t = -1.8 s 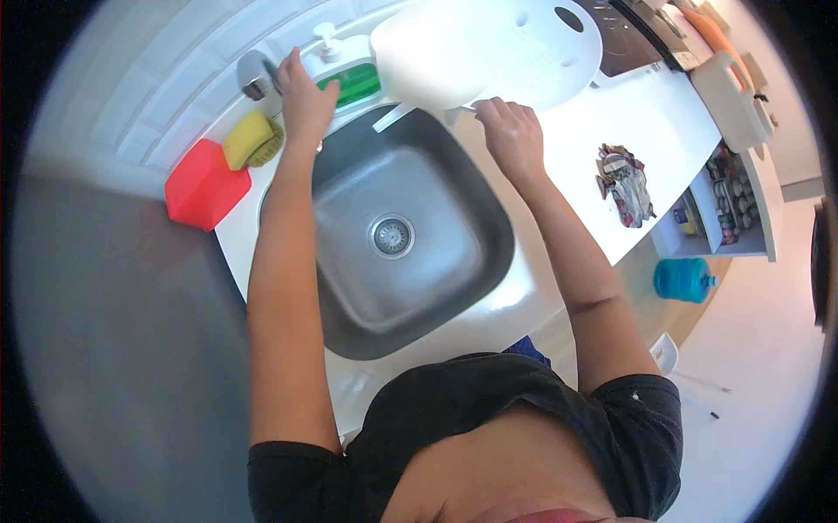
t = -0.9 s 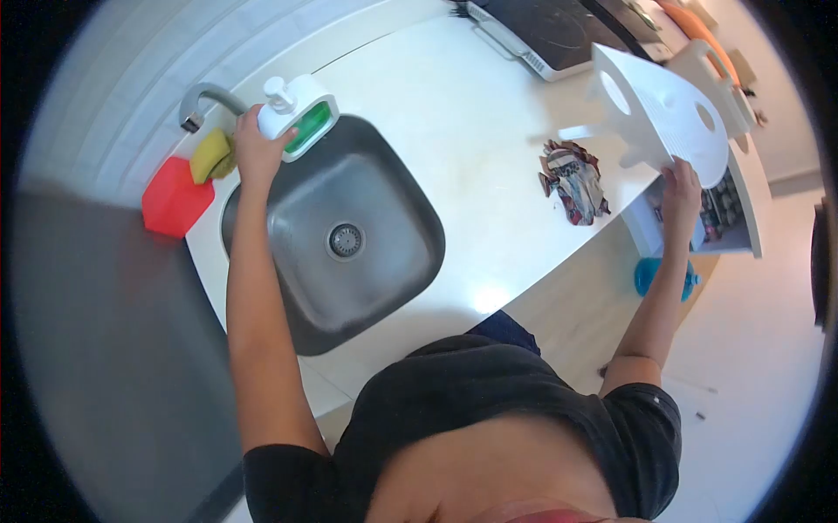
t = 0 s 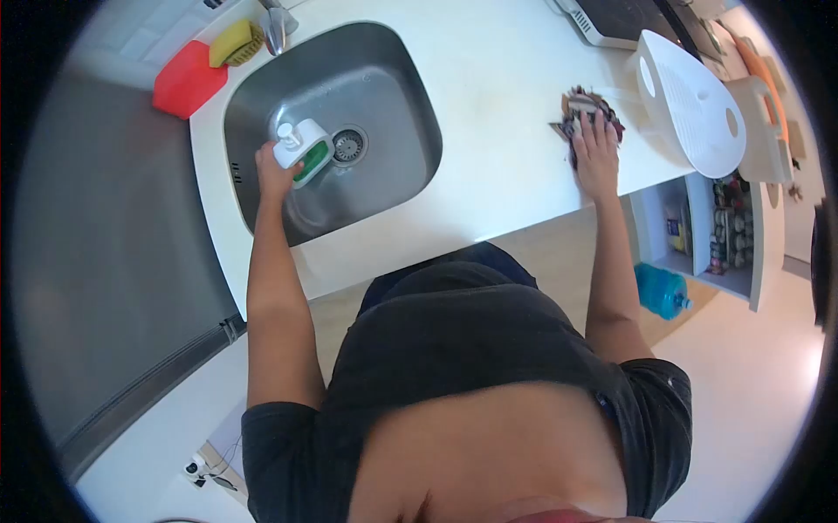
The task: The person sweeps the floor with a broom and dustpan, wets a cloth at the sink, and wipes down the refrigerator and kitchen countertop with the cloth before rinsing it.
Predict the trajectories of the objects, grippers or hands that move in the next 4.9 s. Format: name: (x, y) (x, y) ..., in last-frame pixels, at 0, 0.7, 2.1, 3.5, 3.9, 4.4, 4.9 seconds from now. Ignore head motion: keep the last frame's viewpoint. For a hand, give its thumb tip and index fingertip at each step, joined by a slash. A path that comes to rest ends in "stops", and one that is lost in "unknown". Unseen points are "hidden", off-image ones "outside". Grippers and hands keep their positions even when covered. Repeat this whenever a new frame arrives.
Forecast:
white soap dispenser with green soap: (304, 153) (313, 151) (295, 138) stops
patterned cleaning cloth: (587, 115) (496, 82) (385, 32) outside outside outside outside
left hand: (299, 164)/(277, 141) (301, 141)/(288, 117) (354, 91)/(353, 82) (349, 96)/(351, 91) (343, 99)/(345, 92) (352, 93)/(353, 86) (340, 110)/(340, 103)
right hand: (574, 138)/(579, 113) (485, 85)/(500, 77) (399, 21)/(393, 14) outside outside outside outside

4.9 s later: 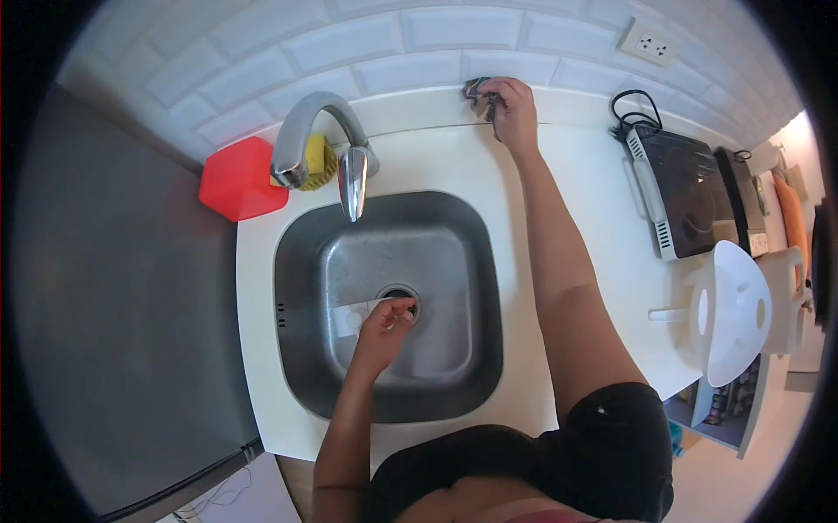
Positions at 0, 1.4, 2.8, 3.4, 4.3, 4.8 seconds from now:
patterned cleaning cloth: (483, 98) (427, 140) (345, 215) (390, 239) (431, 156) (384, 195)
left hand: (413, 316)/(413, 304) (411, 320)/(412, 309) (417, 334)/(417, 319) (397, 345)/(398, 331) (380, 342)/(384, 328) (365, 326)/(372, 314)
right hand: (496, 100)/(482, 91) (432, 136)/(419, 130) (357, 226)/(354, 223) (408, 221)/(396, 218) (426, 144)/(421, 130) (386, 193)/(375, 182)

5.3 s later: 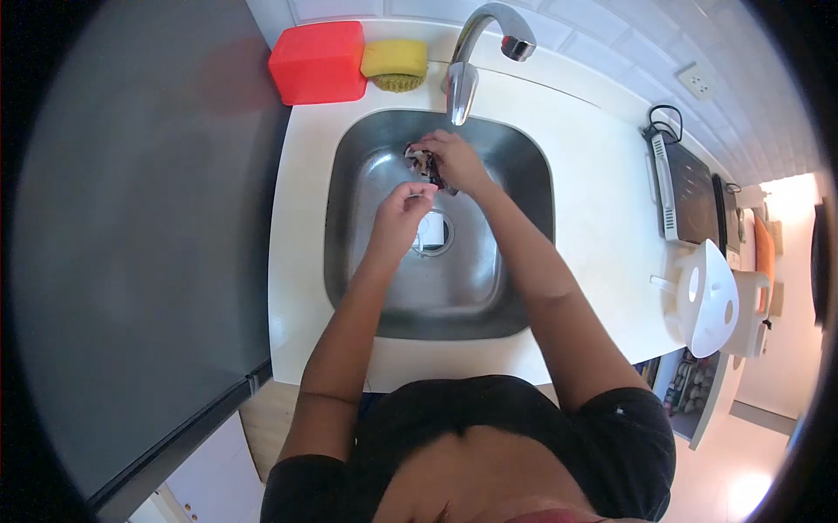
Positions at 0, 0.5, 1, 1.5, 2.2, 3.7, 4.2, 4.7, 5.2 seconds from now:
white soap dispenser with green soap: (431, 229) (431, 229) (431, 229) (431, 229) (431, 229) (485, 195) (483, 196) (483, 193) (495, 191)
patterned cleaning cloth: (428, 165) (428, 152) (423, 144) (435, 178) (450, 186) (448, 185) (450, 200) (451, 196) (419, 172)
left hand: (431, 197)/(434, 192) (406, 181)/(407, 178) (433, 154)/(426, 146) (454, 163)/(450, 151) (454, 147)/(458, 139) (419, 157)/(439, 153) (439, 172)/(445, 169) (440, 164)/(450, 165) (387, 141)/(413, 142)
right hand: (433, 159)/(413, 148) (430, 152)/(419, 129) (456, 111)/(444, 116) (450, 102)/(441, 109) (448, 137)/(442, 132) (499, 149)/(500, 155) (497, 152)/(500, 156) (493, 154)/(499, 152) (431, 131)/(433, 139)

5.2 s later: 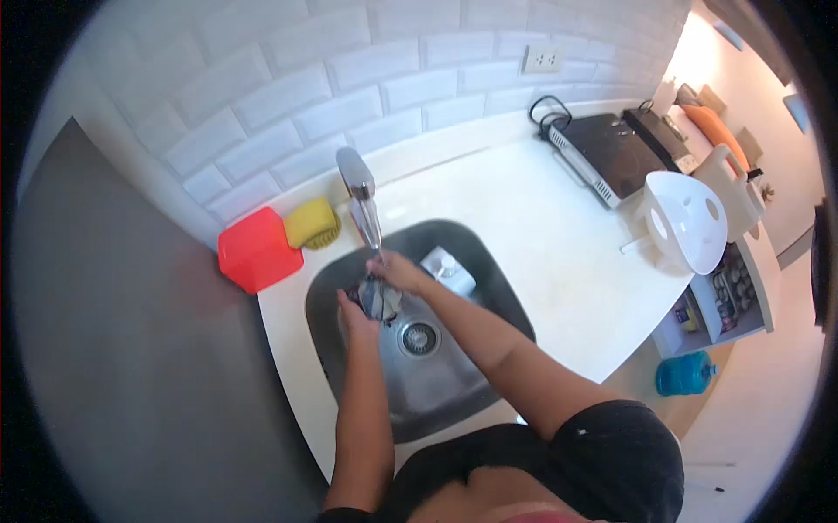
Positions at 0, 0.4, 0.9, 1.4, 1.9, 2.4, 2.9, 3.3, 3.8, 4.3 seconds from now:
patterned cleaning cloth: (377, 299) (394, 302) (394, 300) (381, 300) (381, 294) (395, 272) (393, 301) (403, 295) (406, 304) (404, 316)
left hand: (341, 288)/(361, 277) (364, 269)/(384, 263) (378, 260)/(385, 259) (363, 276)/(372, 271) (369, 254)/(392, 259) (408, 265)/(395, 257) (401, 271)/(391, 262) (410, 276)/(404, 274) (437, 308)/(432, 301) (414, 294)/(416, 316)
right hand: (366, 265)/(373, 268) (363, 274)/(377, 272) (381, 248)/(378, 258) (374, 261)/(379, 274) (367, 280)/(374, 272) (376, 253)/(375, 247) (381, 248)/(386, 253) (409, 295)/(398, 298) (392, 347)/(392, 346) (396, 348)/(398, 344)

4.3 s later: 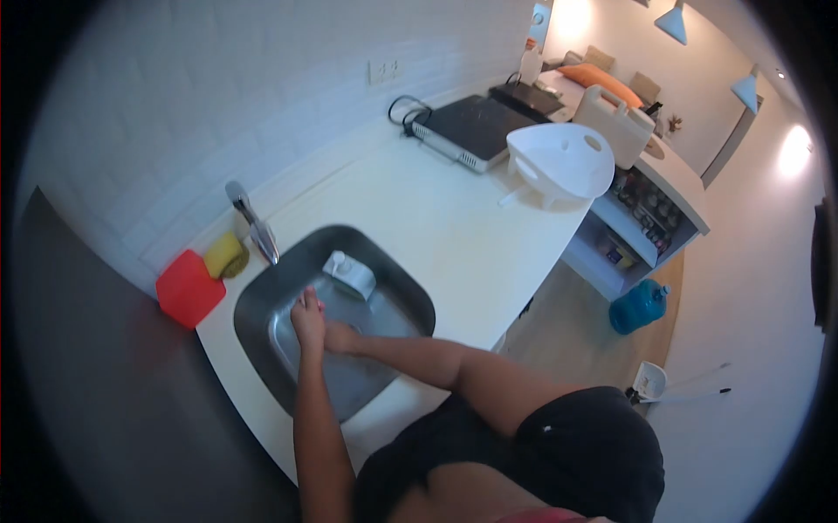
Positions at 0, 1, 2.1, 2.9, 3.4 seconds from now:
patterned cleaning cloth: (319, 318) (334, 334) (453, 330) (475, 292) (475, 292)
left hand: (308, 285)/(318, 305) (320, 302)/(333, 320) (352, 324)/(334, 312) (440, 228)/(426, 221) (548, 212)/(541, 206)
right hand: (312, 339)/(315, 338) (337, 361)/(345, 350) (454, 344)/(443, 324) (526, 237)/(530, 233) (592, 201)/(585, 199)

